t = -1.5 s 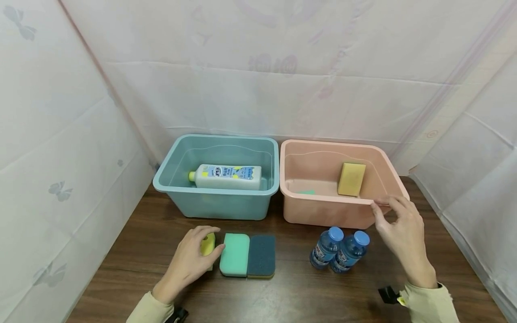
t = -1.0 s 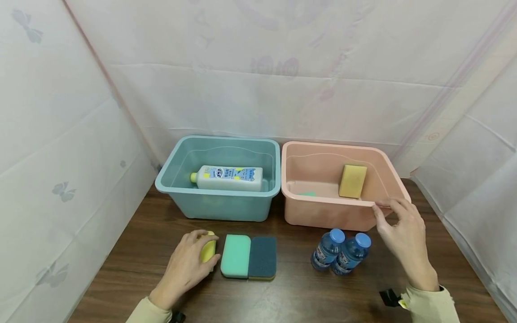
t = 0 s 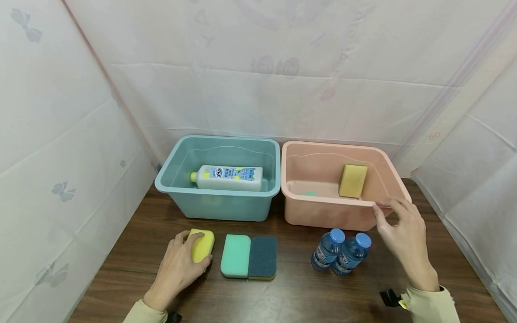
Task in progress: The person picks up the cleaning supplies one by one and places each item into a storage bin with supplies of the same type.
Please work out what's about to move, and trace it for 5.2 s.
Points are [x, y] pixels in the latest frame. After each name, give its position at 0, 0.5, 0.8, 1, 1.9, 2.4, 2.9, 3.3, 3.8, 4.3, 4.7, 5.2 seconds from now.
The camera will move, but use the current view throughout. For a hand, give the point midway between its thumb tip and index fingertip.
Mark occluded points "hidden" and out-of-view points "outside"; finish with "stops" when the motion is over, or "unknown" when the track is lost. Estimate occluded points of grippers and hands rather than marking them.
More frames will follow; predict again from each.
bright yellow sponge: [201, 246] [202, 244] [201, 244] [201, 244] [202, 239] [202, 236] [205, 234] [208, 231] [210, 228] [213, 227] [215, 227] [217, 225]
left hand: [199, 247] [196, 245] [195, 246] [195, 245] [197, 240] [197, 237] [200, 234] [203, 232] [205, 229] [208, 229] [211, 229] [213, 228]

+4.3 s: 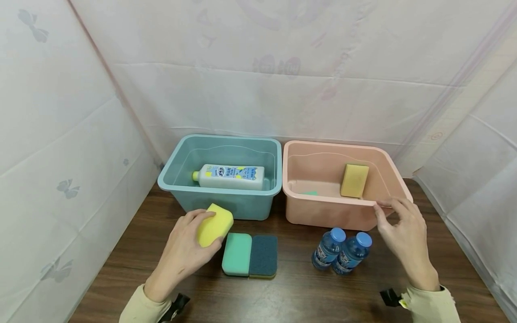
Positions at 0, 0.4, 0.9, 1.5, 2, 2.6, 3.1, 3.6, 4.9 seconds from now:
bright yellow sponge: [215, 225] [217, 225] [219, 223] [226, 220] [235, 217] [247, 214] [255, 212] [261, 205] [276, 185]
left hand: [210, 227] [212, 227] [215, 226] [223, 223] [233, 218] [244, 217] [252, 214] [258, 207] [273, 187]

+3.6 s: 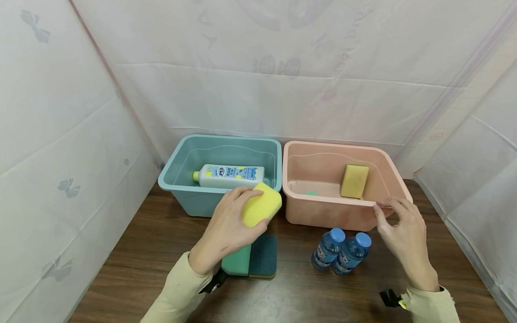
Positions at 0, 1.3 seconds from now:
bright yellow sponge: [261, 205] [276, 185]
left hand: [258, 207] [273, 187]

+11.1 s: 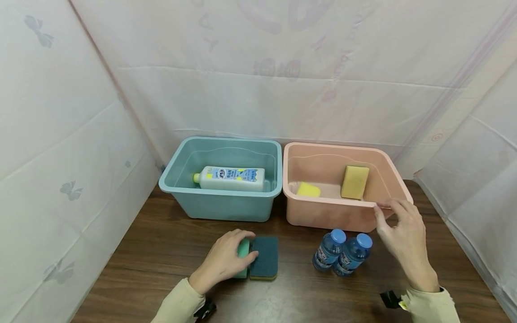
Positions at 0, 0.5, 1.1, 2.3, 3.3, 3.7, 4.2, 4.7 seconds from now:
mint green sponge: [242, 254] [235, 249] [230, 247] [231, 245] [234, 239] [237, 235] [245, 231] [251, 229]
left hand: [250, 245] [242, 241] [228, 240] [229, 244] [231, 237] [235, 234] [242, 230] [249, 229]

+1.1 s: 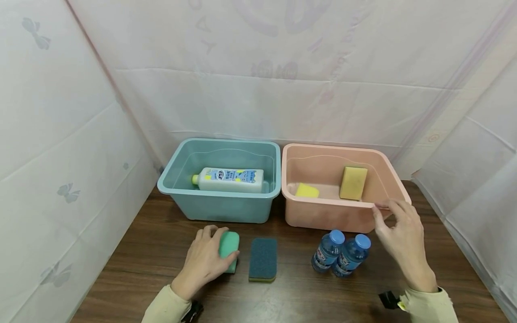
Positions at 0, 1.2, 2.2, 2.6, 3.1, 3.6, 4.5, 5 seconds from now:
mint green sponge: [229, 249] [230, 246] [233, 240] [236, 237] [243, 233] [250, 230] [263, 220] [271, 213]
left hand: [227, 242] [228, 246] [230, 239] [234, 236] [241, 232] [248, 230] [262, 220] [269, 214]

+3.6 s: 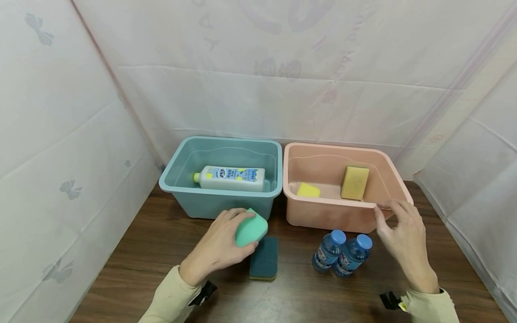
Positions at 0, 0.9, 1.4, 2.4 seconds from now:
mint green sponge: [251, 229] [264, 219] [272, 212] [285, 191]
left hand: [249, 229] [263, 219] [270, 213] [285, 190]

